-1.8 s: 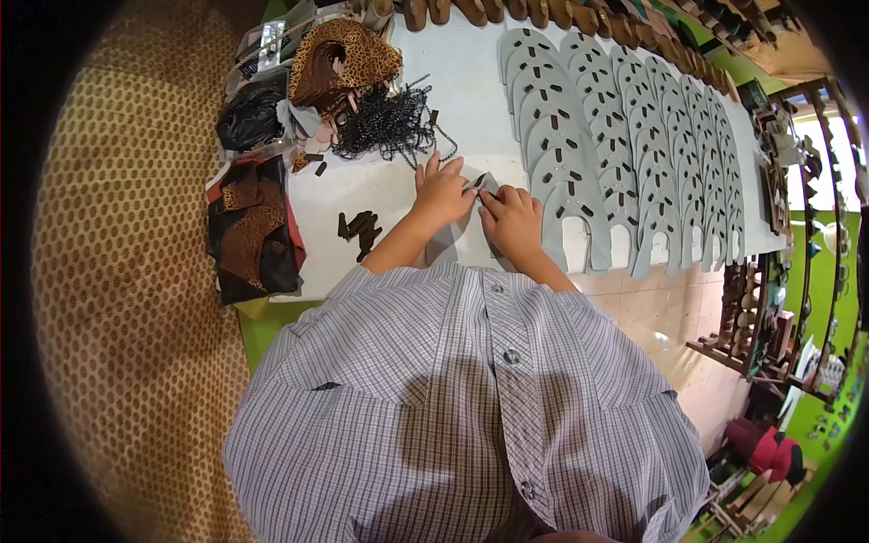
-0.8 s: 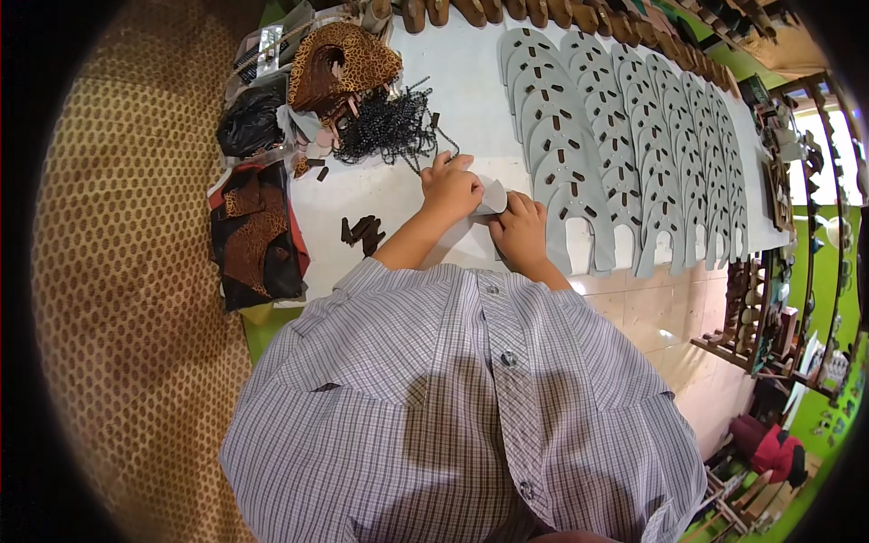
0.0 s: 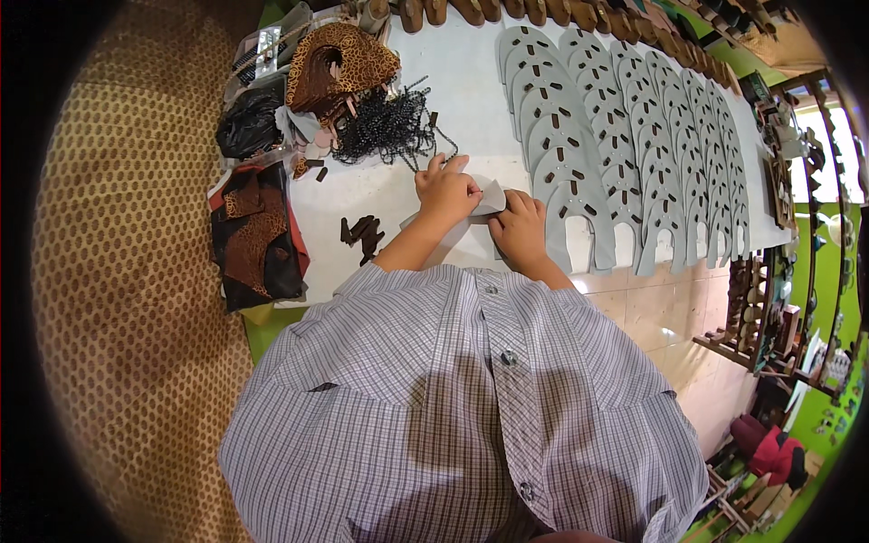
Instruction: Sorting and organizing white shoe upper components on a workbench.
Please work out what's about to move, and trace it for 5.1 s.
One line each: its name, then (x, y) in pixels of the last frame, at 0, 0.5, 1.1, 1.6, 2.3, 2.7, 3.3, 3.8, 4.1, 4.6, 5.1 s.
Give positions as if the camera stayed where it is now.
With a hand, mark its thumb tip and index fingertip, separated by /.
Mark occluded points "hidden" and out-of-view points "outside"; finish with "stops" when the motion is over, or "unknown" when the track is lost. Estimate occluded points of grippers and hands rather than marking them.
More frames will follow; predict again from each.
gray U-shaped shoe upper: (492, 197) (492, 196) (492, 196) (486, 195) (485, 192) (484, 187) (481, 183) (477, 180) (467, 182) stops
left hand: (476, 198)/(472, 196) (475, 190)/(473, 193) (474, 192)/(470, 192) (468, 187)/(463, 187) (471, 186)/(465, 183) (473, 192)/(461, 189) (471, 189)/(463, 182) (472, 194)/(452, 186) (457, 198)/(436, 199) (442, 208)/(422, 213) (471, 248)/(456, 210)

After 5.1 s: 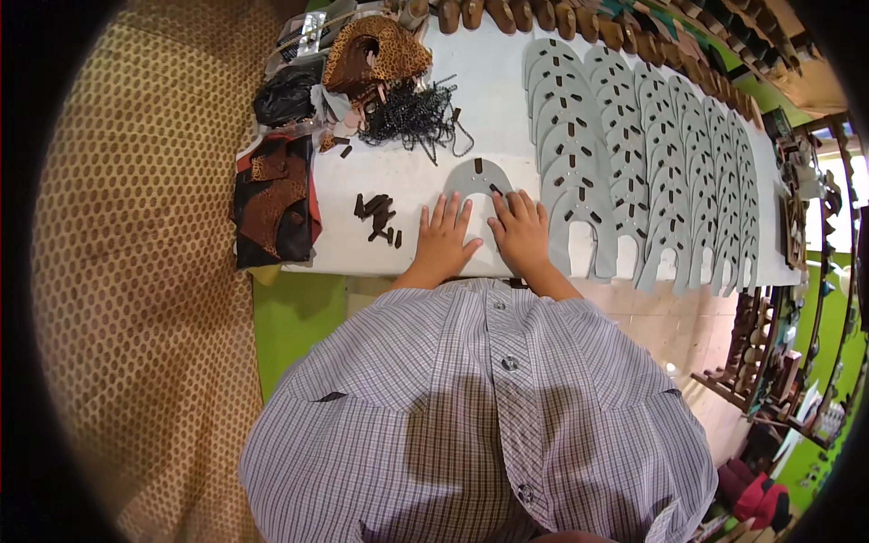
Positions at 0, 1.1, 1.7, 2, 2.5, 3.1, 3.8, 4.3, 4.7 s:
small dark brown strip: hidden hidden hidden (393, 202) (453, 186) (462, 184) stops
left hand: (478, 241)/(469, 202) (479, 232)/(469, 200) (389, 217)/(388, 207) (390, 207)/(388, 203) (453, 189)/(449, 188) (448, 191)/(450, 182) (459, 192)/(454, 187) (456, 192)/(450, 189) (464, 191)/(461, 184)

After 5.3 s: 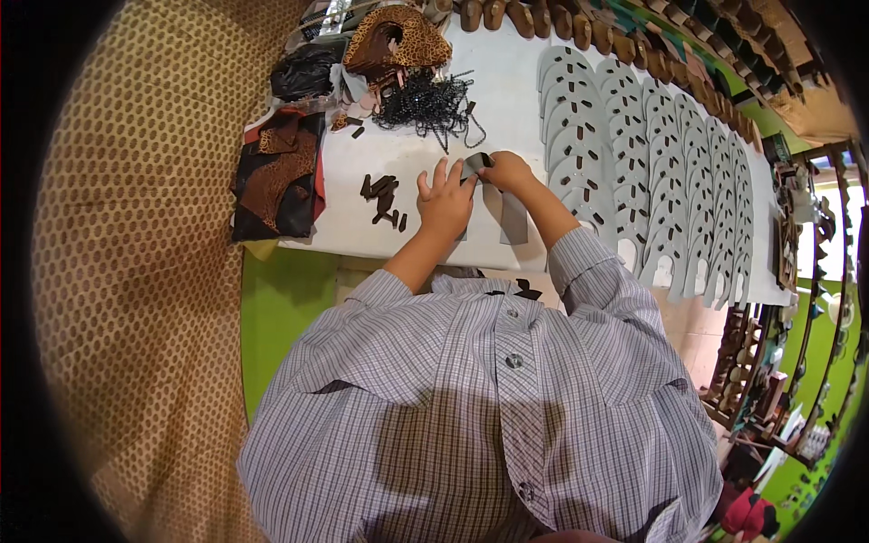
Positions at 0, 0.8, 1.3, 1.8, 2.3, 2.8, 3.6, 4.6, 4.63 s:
left hand: (469, 189)/(473, 177) (476, 205)/(472, 180) (475, 207)/(468, 185) (474, 205)/(464, 175) (476, 206)/(463, 174) (474, 207)/(463, 174) (457, 240)/(457, 214) (469, 241)/(462, 204) (468, 244)/(461, 207)
right hand: (477, 173)/(491, 170) (480, 162)/(482, 167) (483, 172)/(483, 171) (482, 166)/(481, 164) (494, 154)/(492, 153) (483, 205)/(491, 185) (503, 250)/(511, 216) (495, 249)/(507, 213) (496, 251)/(508, 215)

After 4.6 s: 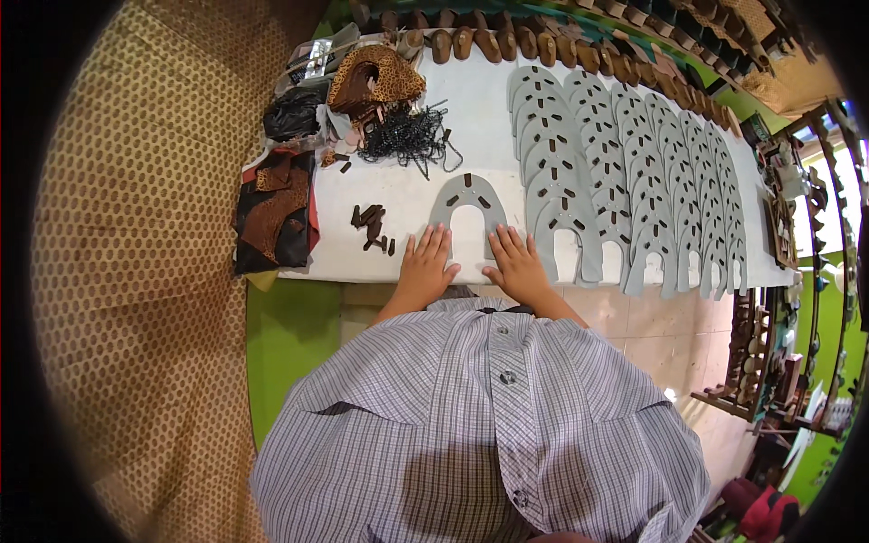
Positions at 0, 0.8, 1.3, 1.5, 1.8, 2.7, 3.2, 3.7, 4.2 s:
gray U-shaped shoe upper: (467, 193) (468, 192) (468, 191) (468, 191) (468, 191) (468, 191) (468, 191) (468, 191) (478, 161)
left hand: (457, 264)/(447, 230) (467, 211)/(453, 181) (464, 229)/(451, 199) (464, 230)/(452, 204) (463, 228)/(451, 204) (464, 239)/(454, 211) (437, 258)/(439, 244) (440, 247)/(439, 237) (442, 127)/(438, 121)
right hand: (485, 269)/(493, 233) (470, 211)/(482, 182) (473, 226)/(484, 197) (475, 226)/(485, 199) unknown

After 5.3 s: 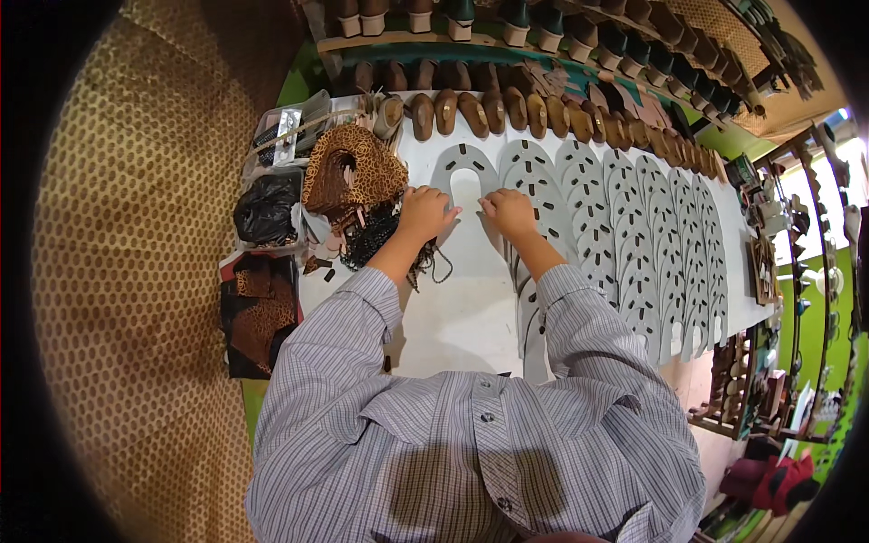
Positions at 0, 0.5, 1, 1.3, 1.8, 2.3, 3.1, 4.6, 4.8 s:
gray U-shaped shoe upper: (553, 316) (553, 316) (553, 316) (553, 316) (553, 316) (553, 316) (551, 312) (457, 172) (458, 173)
left hand: (446, 208)/(443, 206) (432, 171)/(428, 170) (430, 164)/(424, 156) (475, 233)/(470, 217) (509, 380)/(526, 361) (519, 379)/(520, 375) (518, 369)/(518, 365) (421, 218)/(421, 216) (422, 230)/(422, 227)
right hand: (485, 205)/(489, 200) (487, 177)/(495, 172) (487, 170)/(492, 164) (530, 215)/(531, 208) (549, 359)/(551, 340) (572, 375)/(566, 364) (576, 375)/(577, 364) (493, 221)/(492, 218) (494, 227)/(494, 224)

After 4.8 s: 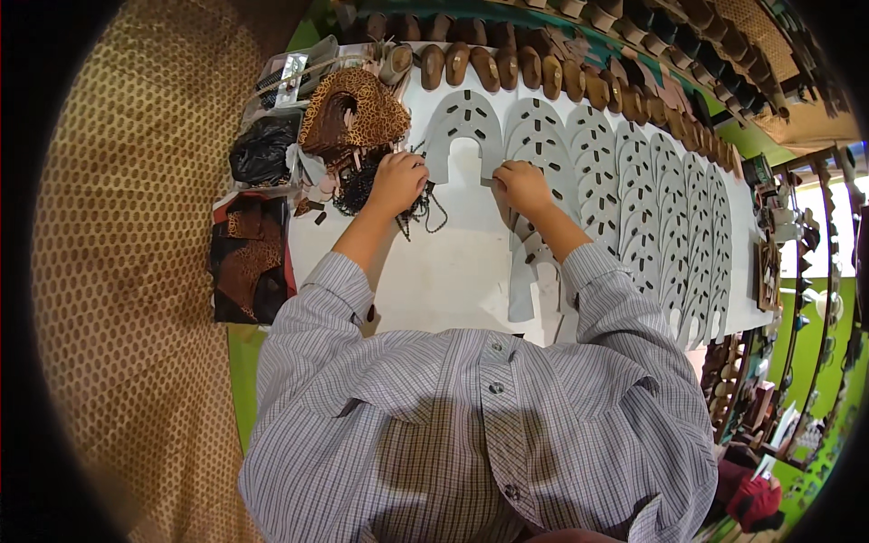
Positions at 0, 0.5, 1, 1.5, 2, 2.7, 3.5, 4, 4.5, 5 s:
gray U-shaped shoe upper: (535, 246) (535, 246) (535, 246) (535, 246) (543, 246) (492, 205) (459, 168) stops
gray U-shaped shoe upper: (546, 214) (546, 214) (546, 214) (546, 214) (546, 214) (546, 214) (546, 214) (546, 214) (546, 214) (534, 236)
left hand: (423, 179)/(423, 176) (425, 180)/(427, 175) (424, 184)/(423, 181) (502, 294)/(506, 280) (511, 305)/(510, 300) (429, 155)/(423, 150) (415, 231)/(418, 224) (491, 282)/(489, 267) (514, 280)/(514, 274) (492, 229)/(491, 224)
right hand: (498, 184)/(499, 181) (509, 196)/(506, 188) (496, 196)/(497, 190) (549, 260)/(550, 247) (566, 317)/(566, 303) (550, 180)/(549, 169) (490, 237)/(487, 231) (548, 266)/(551, 254) (563, 282)/(564, 273) (574, 248)/(570, 227)

